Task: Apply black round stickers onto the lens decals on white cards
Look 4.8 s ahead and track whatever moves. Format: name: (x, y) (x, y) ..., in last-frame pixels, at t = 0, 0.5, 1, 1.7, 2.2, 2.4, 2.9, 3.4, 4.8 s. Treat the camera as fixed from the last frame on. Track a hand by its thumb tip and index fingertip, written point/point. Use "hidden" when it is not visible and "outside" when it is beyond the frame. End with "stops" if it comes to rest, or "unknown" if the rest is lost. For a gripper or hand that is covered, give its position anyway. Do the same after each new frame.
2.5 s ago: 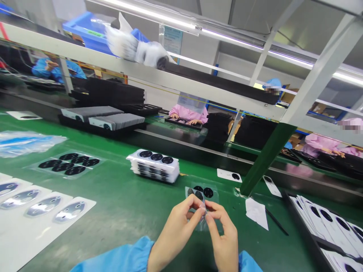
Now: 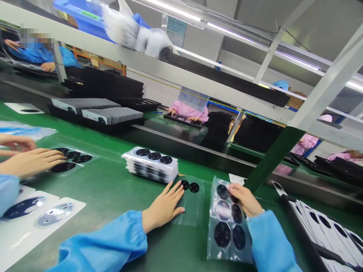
clear sheet with six black round stickers: (230, 221) (212, 206) stops
clear sheet with two black round stickers: (188, 202) (187, 197) (188, 198) (192, 200) (192, 197) (195, 190) stops
left hand: (186, 208)/(185, 192) (183, 209)/(184, 192) (183, 214)/(184, 191) (197, 184)/(199, 179) (200, 185)/(201, 182) (200, 186)/(201, 183) (204, 181)/(204, 178) (204, 179)/(204, 176) (216, 182)/(215, 180)
right hand: (227, 188)/(227, 190) (214, 184)/(213, 185) (215, 184)/(214, 185) (204, 180)/(205, 178) (202, 181)/(202, 183) (201, 182)/(202, 183) (202, 182)/(202, 183) (202, 182)/(202, 184) (214, 195)/(209, 195)

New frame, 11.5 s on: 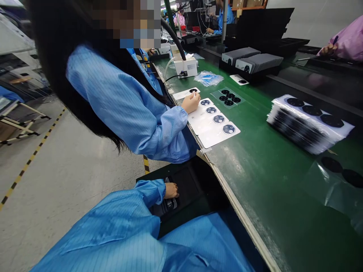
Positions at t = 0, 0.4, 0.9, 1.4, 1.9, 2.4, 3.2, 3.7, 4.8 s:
white card with lens decal: hidden hidden hidden (262, 226) (286, 220) (257, 195) (257, 182) stops
white card with lens decal: hidden hidden hidden hidden (304, 234) (279, 223) (284, 220) (287, 217) (287, 217)
white card with lens decal: hidden hidden (186, 190) (305, 259) outside outside outside outside outside
left hand: (182, 191)/(185, 190) (179, 190)/(182, 190) (184, 180)/(184, 182) (313, 243)/(290, 225) (349, 242)/(315, 215) (300, 186)/(289, 177) unknown

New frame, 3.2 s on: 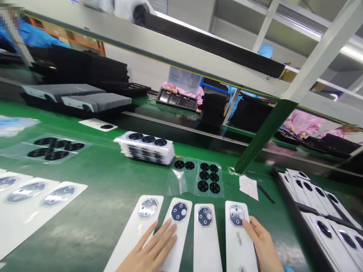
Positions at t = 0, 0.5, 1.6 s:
white card with lens decal: (206, 239) (206, 234) (206, 226)
white card with lens decal: (240, 237) (232, 236) (230, 228)
right hand: (241, 220)/(237, 218) (239, 218)/(238, 214) (238, 221)/(229, 214)

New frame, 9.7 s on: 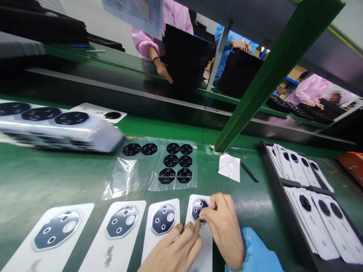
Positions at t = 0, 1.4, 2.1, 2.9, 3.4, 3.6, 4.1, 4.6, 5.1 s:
left hand: (197, 246)/(196, 238) (192, 242)/(196, 240) (195, 243)/(195, 239) (186, 229)/(190, 230) (190, 233)/(191, 230) (186, 230)/(190, 231) (185, 230)/(189, 232) (186, 231)/(189, 233) (183, 232)/(189, 233)
right hand: (209, 210)/(203, 221) (207, 210)/(204, 222) (217, 191)/(212, 195) (216, 195)/(213, 212) (208, 199)/(202, 195) (201, 205)/(200, 208) (202, 204)/(195, 214) stops

